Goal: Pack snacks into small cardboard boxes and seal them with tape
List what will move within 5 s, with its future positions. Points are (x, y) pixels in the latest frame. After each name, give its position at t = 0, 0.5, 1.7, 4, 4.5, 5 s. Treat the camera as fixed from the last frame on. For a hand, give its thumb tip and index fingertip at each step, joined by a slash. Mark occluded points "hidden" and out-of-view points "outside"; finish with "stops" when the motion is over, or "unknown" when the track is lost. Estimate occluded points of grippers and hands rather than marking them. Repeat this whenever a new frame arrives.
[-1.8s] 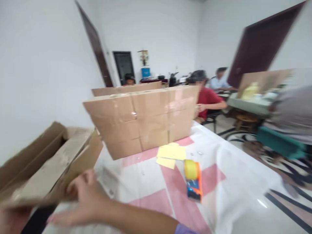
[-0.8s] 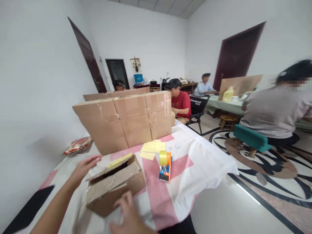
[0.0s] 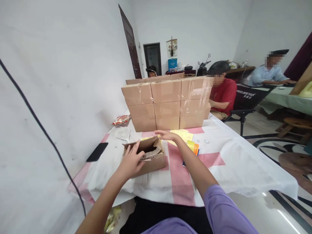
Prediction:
small cardboard box with corrugated flap: (146, 155) (143, 158) (139, 168) (153, 152) (150, 154) (150, 154)
yellow snack packet: (148, 137) (149, 139) (140, 155) hidden hidden hidden
orange and blue tape dispenser: (193, 150) (193, 150) (193, 150) (189, 156) (180, 181) (182, 174)
left hand: (143, 160)/(143, 158) (140, 161)/(142, 156) (123, 165)/(124, 159) (152, 157)/(155, 154) (178, 173)/(179, 155) (175, 178)/(176, 173)
right hand: (159, 140)/(154, 134) (159, 143)/(153, 138) (158, 155)/(151, 146) (185, 154)/(185, 152) (185, 174)/(178, 161) (195, 173)/(181, 165)

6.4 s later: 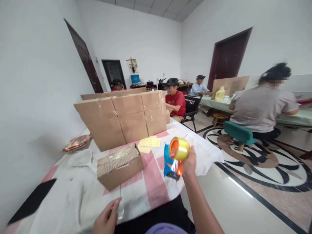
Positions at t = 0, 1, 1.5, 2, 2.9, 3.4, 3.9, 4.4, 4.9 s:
small cardboard box with corrugated flap: (120, 167) (120, 167) (118, 163) (118, 164) (123, 163) (121, 168) (119, 170) (171, 125) (177, 126)
orange and blue tape dispenser: (176, 158) (162, 152) stops
right hand: (189, 144)/(176, 150) (126, 160)/(128, 165) (117, 153)/(119, 155) (120, 152)/(122, 153) (121, 149)/(123, 153) (125, 154)/(128, 143) (133, 191)/(139, 155) (172, 137)/(188, 126) (178, 133)/(191, 127)

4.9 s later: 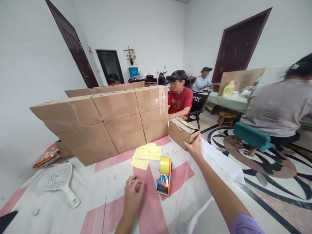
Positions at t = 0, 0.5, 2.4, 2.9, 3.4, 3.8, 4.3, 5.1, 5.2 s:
small cardboard box with taped flaps: (65, 150) (65, 150) (6, 176) (56, 194) (109, 213) (123, 210) (123, 210) (114, 215) (114, 215)
red and white snack packet: (47, 156) (47, 156) hidden hidden (115, 174) stops
left hand: (143, 183)/(143, 185) (129, 197)/(131, 201) unknown
right hand: (184, 142)/(201, 134) (176, 145)/(183, 139) outside unknown

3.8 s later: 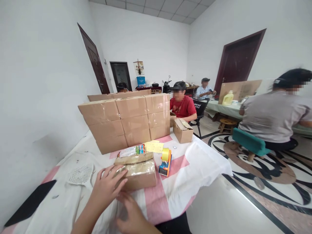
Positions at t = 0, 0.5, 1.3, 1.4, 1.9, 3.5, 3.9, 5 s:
small cardboard box with taped flaps: (136, 172) (137, 172) (133, 169) (133, 169) (133, 169) (131, 165) (131, 167) (128, 169)
red and white snack packet: (132, 151) (132, 151) (132, 151) (132, 151) (132, 151) hidden (137, 129) (125, 166)
left hand: (123, 179)/(127, 171) (128, 175)/(128, 166) (124, 178)/(125, 181) (124, 178)/(126, 182) (125, 182)/(126, 186) (124, 172)/(124, 168) (120, 165)/(118, 155) (125, 167)/(127, 161)
right hand: (116, 224)/(115, 197) (120, 220)/(117, 198) (121, 213)/(120, 197) (121, 213)/(120, 198) (149, 184)/(147, 185) unknown

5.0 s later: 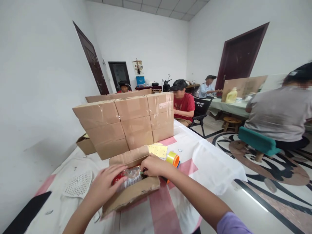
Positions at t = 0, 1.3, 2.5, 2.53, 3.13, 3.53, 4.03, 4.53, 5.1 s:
orange and blue tape dispenser: (173, 162) (173, 162) (170, 200) (170, 200) (192, 187) (189, 182) (194, 190) (205, 168) (181, 163)
small cardboard box with taped flaps: (131, 180) (131, 177) (135, 186) stops
left hand: (128, 177)/(129, 169) (135, 184)/(134, 168) (159, 187)/(163, 173) (163, 187)/(166, 173) (183, 198)/(184, 193) (188, 202)/(187, 212) (188, 217)/(187, 229) (128, 218)/(129, 218) (127, 190)/(124, 184)
right hand: (145, 172)/(141, 174) (153, 165)/(156, 155) (181, 195)/(170, 184) (181, 197)/(170, 185) (203, 190)/(191, 191) (199, 180)/(193, 188) (212, 178)/(201, 183) (213, 159)/(200, 159) (166, 162)/(170, 157)

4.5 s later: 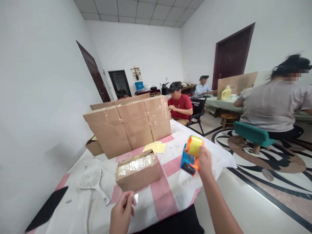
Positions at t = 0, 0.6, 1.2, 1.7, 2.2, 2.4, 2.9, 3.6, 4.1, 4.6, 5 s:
orange and blue tape dispenser: (192, 155) (176, 156) stops
small cardboard box with taped flaps: (138, 172) (138, 172) (138, 172) (137, 172) (140, 169) (147, 158) (183, 134) (178, 129) stops
small cardboard box with taped flaps: (95, 146) (95, 146) (95, 146) (95, 146) (95, 146) (95, 146) (95, 146) (95, 146) (86, 144) (61, 148) (98, 164)
left hand: (132, 196)/(132, 200) (130, 174)/(127, 172) (118, 177)/(110, 170) (138, 177)/(139, 168) (138, 180)/(140, 171) (148, 169)/(147, 160) (163, 162)/(166, 157) (87, 169)/(89, 171) (83, 145)/(81, 147) unknown
right hand: (195, 146)/(187, 149) (161, 154)/(164, 150) (130, 150)/(134, 153) (140, 152)/(141, 145) (154, 188)/(161, 155) (160, 175)/(169, 147) (185, 138)/(198, 129) (141, 132)/(142, 128) (86, 152)/(94, 141) (69, 167)/(72, 154) (110, 158)/(114, 142)

